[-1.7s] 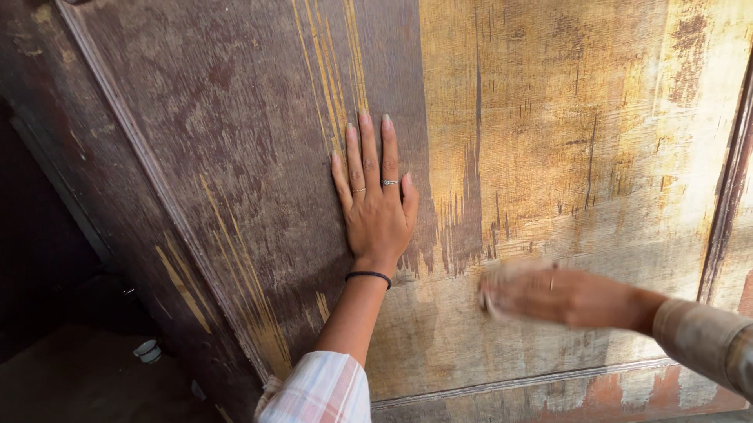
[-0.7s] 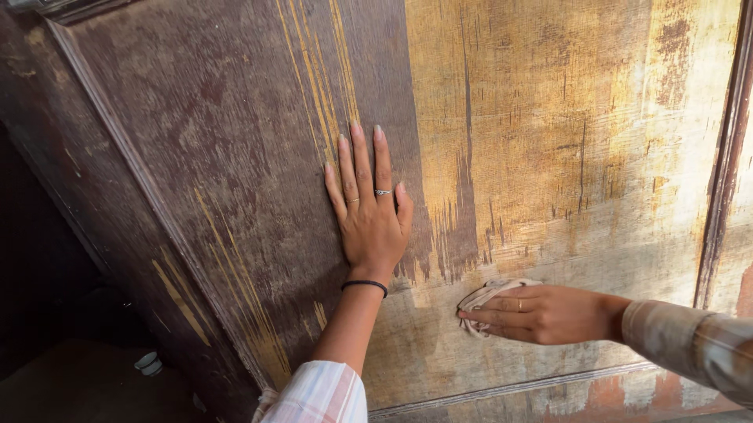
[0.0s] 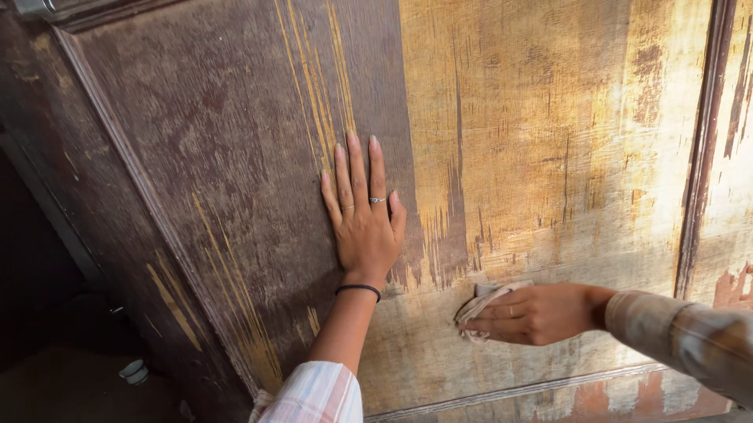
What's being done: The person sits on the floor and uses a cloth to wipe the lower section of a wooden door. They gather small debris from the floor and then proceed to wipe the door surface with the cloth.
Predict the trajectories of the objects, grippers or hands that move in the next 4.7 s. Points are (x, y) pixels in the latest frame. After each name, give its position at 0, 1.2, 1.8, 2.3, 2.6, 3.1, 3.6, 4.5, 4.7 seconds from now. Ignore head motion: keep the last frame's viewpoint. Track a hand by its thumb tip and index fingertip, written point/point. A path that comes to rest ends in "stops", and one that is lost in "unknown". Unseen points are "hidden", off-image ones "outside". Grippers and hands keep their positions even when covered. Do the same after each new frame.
small off-white cloth: (485, 307) (526, 267) (542, 198) (454, 216) (595, 106) (487, 120) (348, 192) (391, 106) (426, 46)
left hand: (391, 192)/(371, 143) (389, 193)/(369, 144) (388, 194)/(372, 145) (390, 195)/(371, 146) (390, 196)/(373, 149) (339, 181)/(333, 137) (287, 170)/(252, 125) (289, 174)/(252, 127) (285, 169)/(256, 122)
right hand: (496, 323)/(471, 326) (545, 277)/(513, 259) (555, 227)/(536, 203) (475, 242)/(449, 216) (574, 138)/(571, 93) (495, 152)/(470, 124) (365, 218)/(339, 194) (398, 133)/(381, 101) (433, 82)/(420, 61)

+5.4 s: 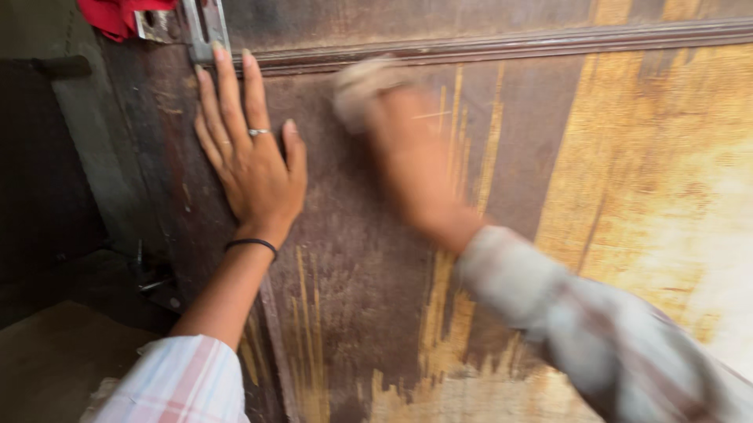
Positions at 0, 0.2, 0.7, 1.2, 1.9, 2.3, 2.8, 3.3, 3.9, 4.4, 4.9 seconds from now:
small off-white cloth: (371, 89) (316, 95) outside (262, 47) (187, 31) (230, 51) (487, 65) outside outside outside outside
left hand: (287, 124)/(243, 62) (277, 128)/(231, 66) (270, 123)/(212, 45) (241, 136)/(162, 80) (225, 116)/(149, 64) (232, 132)/(165, 85) (185, 94)/(154, 98) (219, 45)/(161, 41) outside outside outside
right hand: (382, 129)/(368, 97) (320, 137)/(300, 109) (752, 5)/outside (290, 101)/(249, 36) (220, 79)/(180, 30) (276, 98)/(231, 45) (505, 109)/(484, 56) (489, 24)/outside outside outside outside

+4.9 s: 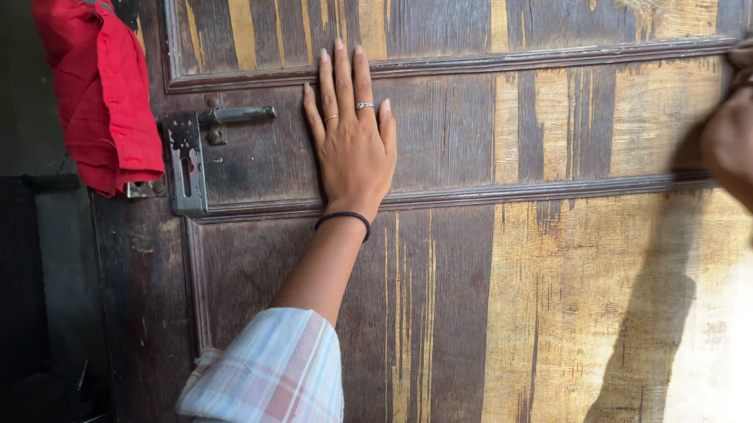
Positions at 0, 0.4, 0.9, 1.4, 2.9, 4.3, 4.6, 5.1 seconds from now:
small off-white cloth: (744, 59) (459, 71) (575, 46) (677, 48) (463, 212) (524, 202) (500, 265) (554, 245)
left hand: (386, 105)/(354, 50) (384, 107)/(354, 53) (383, 106)/(350, 52) (385, 104)/(354, 51) (408, 246)/(398, 197) (409, 246)/(385, 199) (408, 250)/(385, 202) (406, 258)/(383, 209)
right hand: (696, 76)/(735, 34) (447, 109)/(461, 52) (586, 63)/(577, 37) (686, 72)/(669, 51) (443, 236)/(437, 198) (527, 199)/(521, 203) (473, 273)/(471, 272) (541, 261)/(542, 238)

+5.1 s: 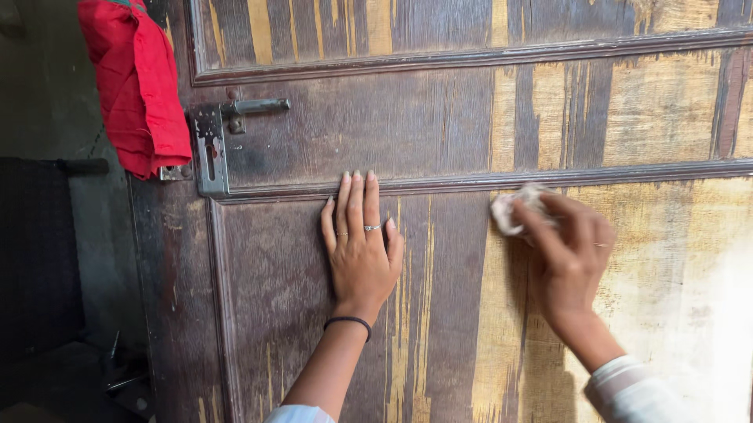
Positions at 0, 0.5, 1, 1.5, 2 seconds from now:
small off-white cloth: (525, 211) (453, 187) (595, 209) (471, 167) (508, 165)
right hand: (513, 226)/(514, 204) (407, 229)/(388, 199) (596, 225)/(587, 201) (463, 184)/(440, 137) (478, 184)/(470, 147)

